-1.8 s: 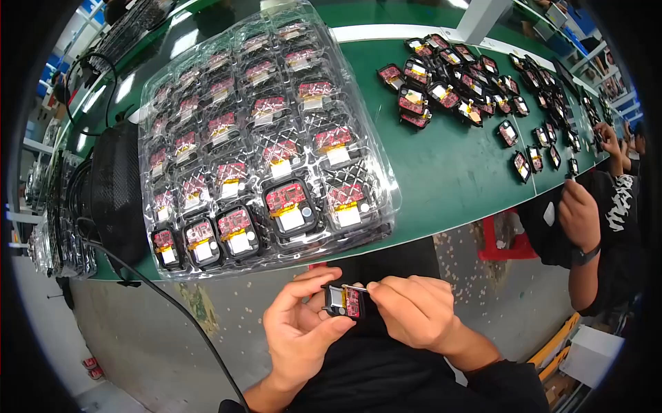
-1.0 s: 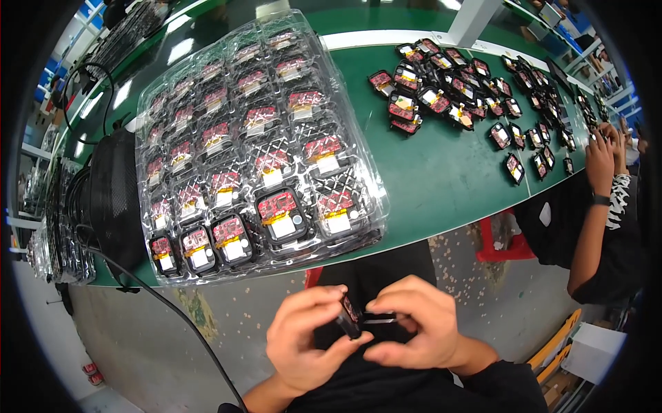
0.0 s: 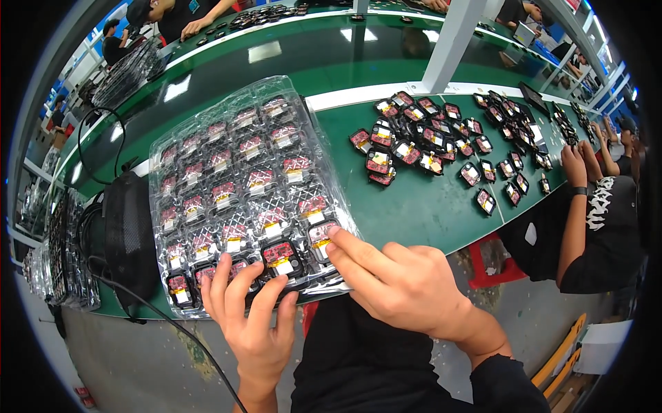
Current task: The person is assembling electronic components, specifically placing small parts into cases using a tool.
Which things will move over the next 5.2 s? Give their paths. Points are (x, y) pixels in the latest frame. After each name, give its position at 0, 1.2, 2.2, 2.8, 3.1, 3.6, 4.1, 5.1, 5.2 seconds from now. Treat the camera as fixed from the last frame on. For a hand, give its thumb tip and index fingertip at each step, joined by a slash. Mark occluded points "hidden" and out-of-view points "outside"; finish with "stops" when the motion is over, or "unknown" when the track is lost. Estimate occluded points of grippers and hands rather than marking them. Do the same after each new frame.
metal tweezers: hidden hidden hidden hidden hidden (352, 302) (352, 306) (370, 308) (405, 289)
left hand: (292, 295)/(282, 281) (293, 291)/(285, 275) (311, 275)/(315, 267) (308, 276)/(313, 271) (313, 277)/(315, 277) (312, 279)/(312, 281) (309, 281)/(314, 282) (309, 286)/(311, 283) (309, 287)/(310, 284)
right hand: (363, 271)/(342, 249) (375, 283)/(334, 249) (377, 265)/(339, 242) (374, 272)/(328, 251) (373, 268)/(330, 247) (350, 275)/(342, 252) (352, 277)/(349, 260) (357, 291)/(355, 260) (379, 275)/(383, 241)

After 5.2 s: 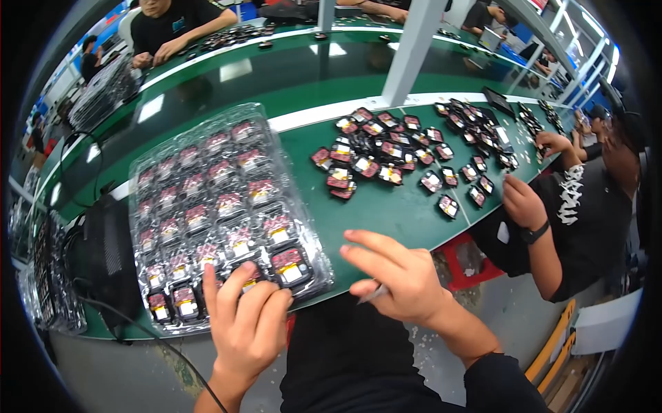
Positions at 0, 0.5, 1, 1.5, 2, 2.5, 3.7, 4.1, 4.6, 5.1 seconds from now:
metal tweezers: (372, 294) (459, 221) (388, 342) (362, 329) (343, 322) (343, 326) (372, 249) (344, 213) (356, 238) (359, 245)
black watch case with red circuit board: (448, 206) (451, 206) (351, 325) (332, 331) (330, 329) (330, 332) (303, 364) (137, 267) (154, 267) (157, 265)
black watch case with red board and beige sticker: (342, 191) (342, 191) (342, 191) (342, 191) (342, 191) (342, 191) (342, 191) (347, 203) (353, 217) (350, 221)
black watch case with red circuit board: (339, 178) (339, 178) (339, 178) (339, 178) (339, 178) (339, 178) (339, 178) (342, 186) (352, 204) (353, 201)
left hand: (281, 298)/(282, 294) (322, 357)/(330, 357) (322, 338)/(330, 304) (319, 339)/(336, 315) (331, 350)/(312, 314) (337, 354)/(315, 320) (326, 395)/(272, 354) (151, 278)/(135, 280) (153, 276)/(151, 269) (156, 279)/(156, 264)
right hand: (346, 283)/(347, 250) (446, 217)/(454, 196) (360, 341)/(360, 306) (356, 339)/(346, 311) (359, 327)/(356, 315) (355, 331)/(354, 320) (362, 258)/(363, 236) (342, 221)/(349, 193) (350, 232)/(361, 216) (347, 234)/(360, 225)

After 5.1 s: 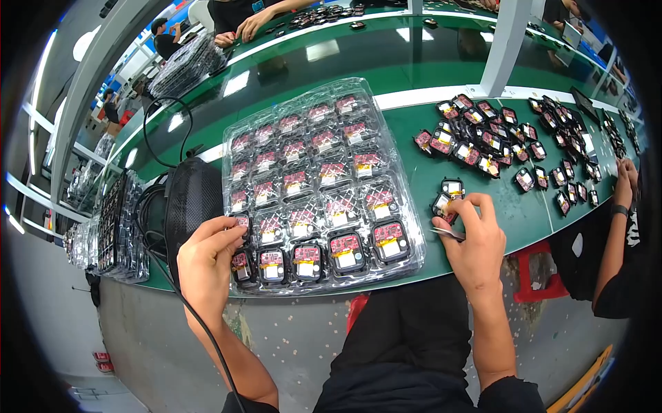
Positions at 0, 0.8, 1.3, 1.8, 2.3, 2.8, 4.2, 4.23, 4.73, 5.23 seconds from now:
metal tweezers: (448, 233) (447, 235) (447, 234) (459, 239) (459, 353) (410, 325) (409, 315) (410, 315) (441, 283) (461, 218)
black watch case with red board and beige sticker: (444, 208) (444, 207) (443, 208) (450, 209) (419, 325) (395, 322) (399, 326) (400, 326) (373, 331) (254, 228)
left hand: (236, 240)/(239, 226) (237, 240)/(235, 220) (243, 239)/(237, 221) (223, 234)/(212, 211) (410, 366)/(399, 294) (389, 355)/(386, 294) (403, 352)/(395, 295) (403, 352)/(395, 295) (379, 368)/(362, 308) (260, 230)/(247, 220)
right hand: (438, 220)/(453, 213) (437, 221)/(453, 215) (436, 222)/(452, 215) (442, 225)/(459, 216) (408, 354)/(445, 318) (418, 329)/(420, 314) (422, 320)/(423, 309) (422, 320)/(422, 309) (441, 287)/(447, 273) (455, 217)/(465, 206)

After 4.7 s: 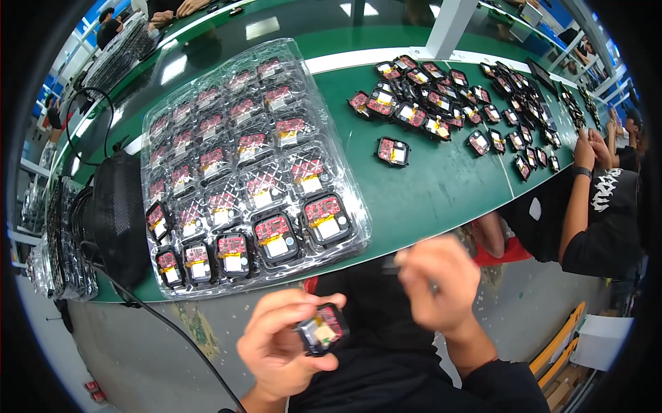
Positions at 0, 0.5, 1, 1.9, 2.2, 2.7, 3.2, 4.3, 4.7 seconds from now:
metal tweezers: (395, 262) (411, 187) (409, 194) (426, 362) (411, 322) (374, 302) (370, 300) (397, 274) (408, 173)
black watch case with red board and beige sticker: (322, 329) (174, 221) (189, 211) stops
black watch case with red circuit board: (392, 152) (405, 162) (400, 165) (371, 337) (368, 333) (363, 313) (361, 311) (329, 334) (208, 193)
left hand: (339, 368)/(306, 302) (183, 222)/(167, 213) (196, 224)/(184, 218) (343, 325)/(372, 290) (338, 354)/(370, 306) (367, 347)/(346, 289) (367, 342)/(344, 288) (352, 366)/(299, 313) (224, 206)/(194, 195)
right hand: (396, 267)/(401, 251) (404, 187)/(414, 174) (401, 189)/(411, 178) (384, 342)/(397, 333) (386, 326)/(390, 287) (379, 308)/(389, 294) (376, 303)/(387, 293) (396, 277)/(405, 267) (412, 183)/(417, 177)

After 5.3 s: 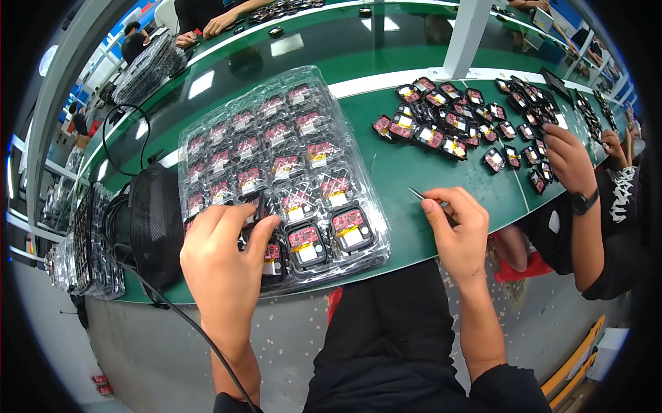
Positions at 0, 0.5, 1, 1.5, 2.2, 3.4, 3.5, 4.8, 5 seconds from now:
metal tweezers: (418, 194) (437, 191) (421, 174) (469, 285) (399, 301) (392, 299) (392, 299) (391, 306) (390, 308)
black watch case with red circuit board: (429, 136) (429, 136) (420, 164) (426, 261) (383, 312) (376, 311) (375, 311) (376, 317) (372, 320)
left hand: (267, 221)/(246, 213) (261, 222)/(260, 212) (262, 220)/(263, 209) (386, 360)/(358, 284) (382, 350)/(379, 287) (378, 341)/(372, 284) (378, 341)/(372, 284) (376, 340)/(373, 284) (369, 340)/(370, 284)
right hand: (426, 202)/(430, 197) (419, 200)/(429, 176) (423, 180)/(429, 171) (416, 284)/(443, 260) (410, 301)/(418, 294) (401, 300)/(411, 295) (401, 301)/(411, 295) (402, 306)/(408, 301) (400, 307)/(408, 303)

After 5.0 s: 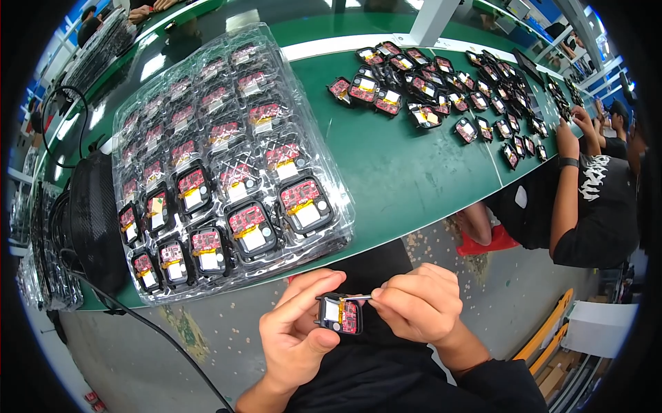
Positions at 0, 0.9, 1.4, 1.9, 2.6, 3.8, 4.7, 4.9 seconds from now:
metal tweezers: (358, 297) (349, 297) (399, 246) (409, 179) (384, 147) (390, 214) (384, 335) (393, 330)
black watch case with red circuit board: (339, 315) (336, 311) (317, 326) (242, 187) (238, 166) (231, 172) stops
black watch case with red circuit board: hidden hidden hidden hidden hidden (392, 196) (362, 285) (364, 284)
left hand: (340, 341)/(332, 272) (337, 337)/(327, 269) (341, 370)/(305, 294) (259, 193)/(238, 178) (221, 195)/(231, 178) (377, 306)/(388, 303) (357, 281)/(370, 259) (357, 286)/(360, 250)
right hand: (369, 295)/(378, 291) (370, 298)/(369, 292) (399, 248)/(409, 239) (410, 185)/(418, 178) (386, 156)/(396, 137) (381, 211)/(406, 182) (365, 297)/(377, 275) (357, 305)/(384, 267)

